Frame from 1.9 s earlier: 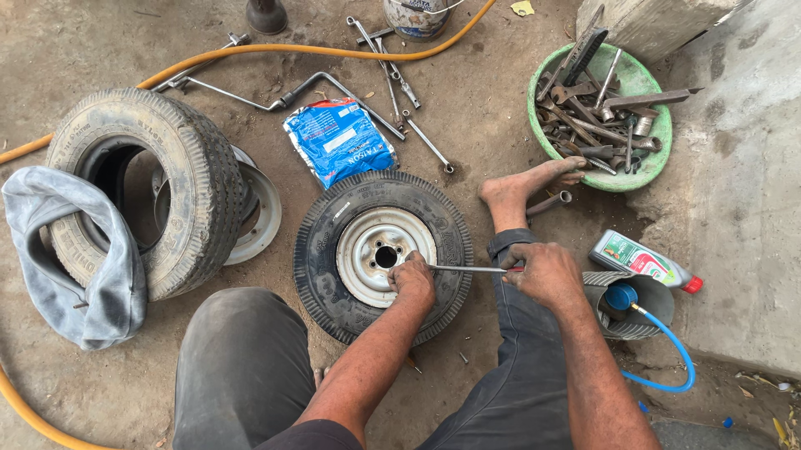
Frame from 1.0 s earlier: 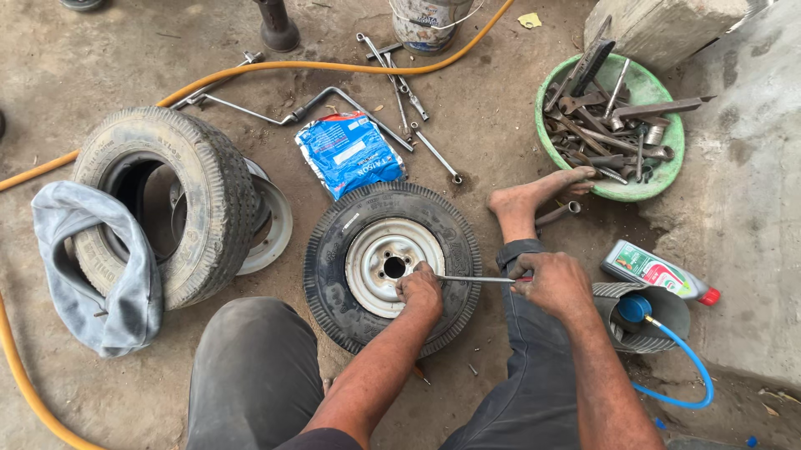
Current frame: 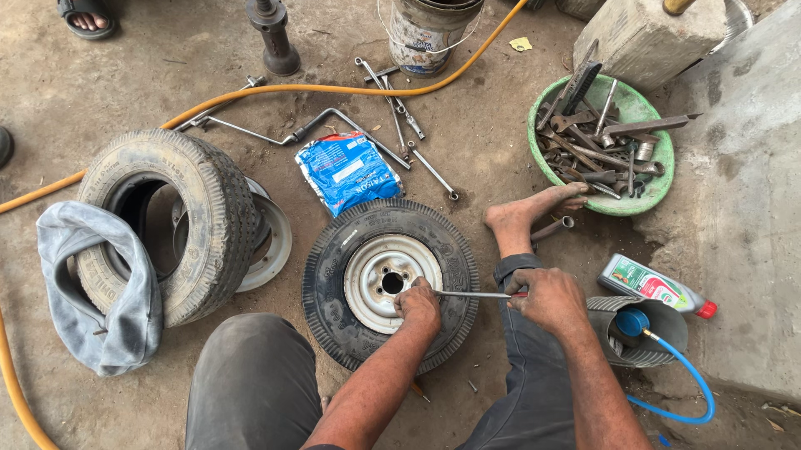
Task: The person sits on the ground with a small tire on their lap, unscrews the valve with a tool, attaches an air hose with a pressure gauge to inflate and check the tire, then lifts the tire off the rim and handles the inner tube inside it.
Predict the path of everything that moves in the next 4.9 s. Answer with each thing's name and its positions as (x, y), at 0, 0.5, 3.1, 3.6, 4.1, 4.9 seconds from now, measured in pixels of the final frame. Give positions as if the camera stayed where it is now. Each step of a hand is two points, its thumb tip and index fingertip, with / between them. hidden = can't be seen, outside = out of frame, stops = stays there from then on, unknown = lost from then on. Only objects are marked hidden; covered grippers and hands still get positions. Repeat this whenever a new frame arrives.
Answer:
long red-handled screwdriver: (481, 295) (478, 291) outside hidden hidden (545, 392)
left hand: (422, 313)/(414, 292) (428, 298)/(416, 285) unknown
right hand: (510, 306)/(513, 296) (511, 305)/(512, 291) (472, 422)/(486, 409) (530, 444)/(539, 435) (527, 406)/(534, 403) (536, 421)/(535, 425)

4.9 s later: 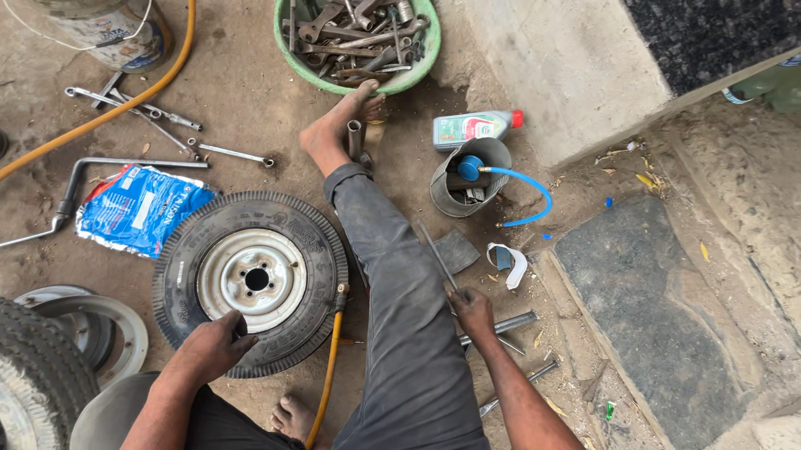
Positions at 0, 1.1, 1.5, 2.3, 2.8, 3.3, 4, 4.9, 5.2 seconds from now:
long red-handled screwdriver: (443, 266) (356, 286) (356, 286) (356, 286) (356, 286) hidden hidden hidden hidden
pressure gauge with blue hose: (491, 170) (490, 171) (461, 180) (218, 348) (259, 282) (279, 307) (295, 310) (284, 297) (287, 283)
left hand: (255, 338)/(239, 332) (266, 331)/(250, 319) (268, 308)/(250, 302) (97, 342)/(134, 322) (195, 246)/(218, 249) (215, 246)/(252, 270) (219, 246)/(258, 276) (250, 256)/(259, 258) (249, 246)/(261, 252)
right hand: (451, 291)/(455, 294) (511, 197)/(551, 170) (479, 204)/(474, 223) (338, 256)/(327, 257) (334, 204)/(329, 203) (288, 233)/(295, 229) (298, 268)/(301, 267) (267, 264)/(262, 243) outside/(204, 404)

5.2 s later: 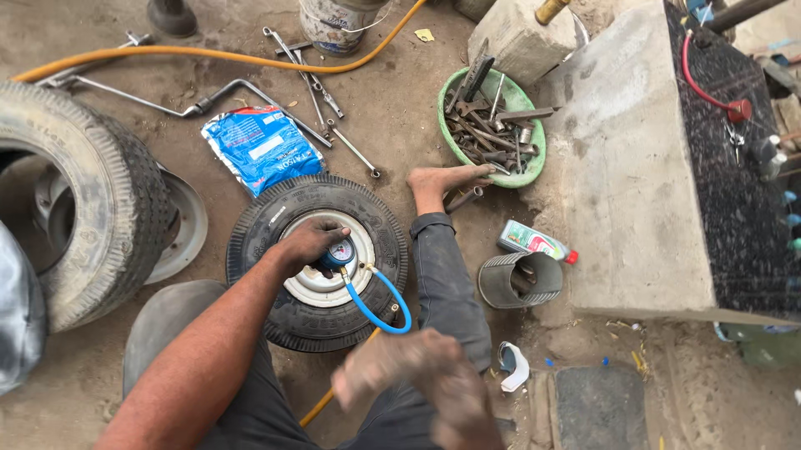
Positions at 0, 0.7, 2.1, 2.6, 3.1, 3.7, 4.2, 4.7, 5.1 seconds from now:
pressure gauge with blue hose: (347, 279) (434, 252) (334, 302) (332, 299) stops
left hand: (348, 230)/(349, 241) (325, 219)/(339, 248) stops
right hand: (420, 400)/(374, 339) (433, 328)/(429, 313) (359, 271)/(359, 272) stops

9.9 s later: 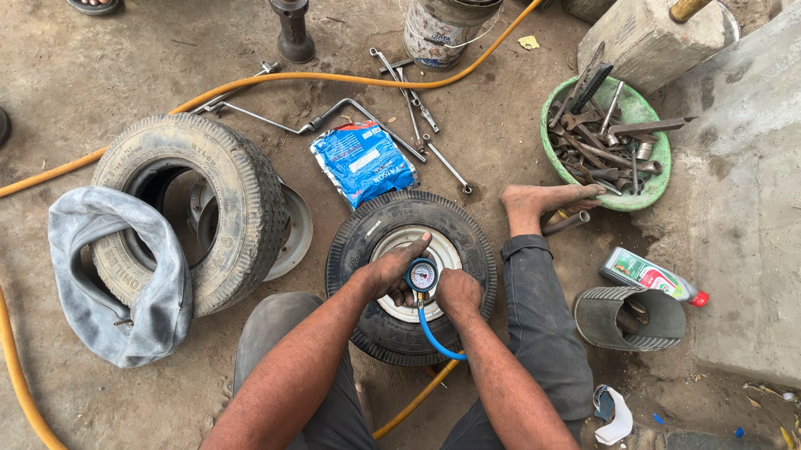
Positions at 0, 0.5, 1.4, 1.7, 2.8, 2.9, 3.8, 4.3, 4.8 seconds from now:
pressure gauge with blue hose: (421, 305) (421, 306) (422, 302) (421, 313) (417, 317) (417, 312) (421, 319) (415, 319) (520, 308)
left hand: (423, 235)/(429, 267) (423, 236)/(428, 270) (428, 228)/(433, 270) (423, 236)/(432, 277) (419, 237)/(430, 276) (417, 234)/(428, 269) (424, 233)/(433, 275) (419, 234)/(430, 275) (411, 227)/(413, 242)
right hand: (446, 286)/(448, 288) (445, 284)/(447, 285) (443, 278)/(444, 278) (445, 285)/(446, 288) (444, 288)/(443, 289) (447, 282)/(447, 283) (450, 285)/(451, 286) (446, 285)/(447, 286) (549, 356)/(553, 344)

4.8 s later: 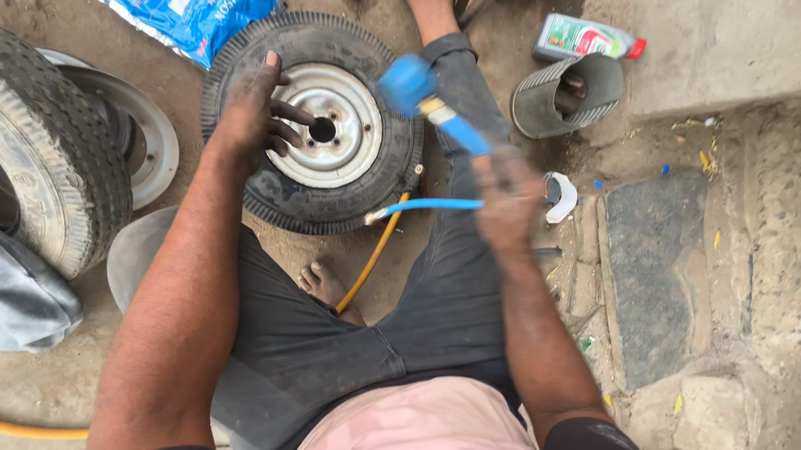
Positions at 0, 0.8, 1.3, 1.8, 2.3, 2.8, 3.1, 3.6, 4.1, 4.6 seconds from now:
pressure gauge with blue hose: (444, 119) (555, 90) stops
left hand: (270, 57)/(294, 81) (293, 186)/(271, 178) (313, 170)/(290, 159) (312, 151)/(293, 138) (314, 146)/(296, 136) (310, 114)/(251, 44) (296, 124)/(223, 44) (297, 119)/(228, 50) (315, 138)/(282, 109) (319, 130)/(282, 55)
right hand: (480, 161)/(484, 146) (492, 207)/(495, 201) (470, 203)/(476, 200) (488, 96)/(495, 89) (351, 119)/(357, 109) (355, 120)/(362, 109) stops

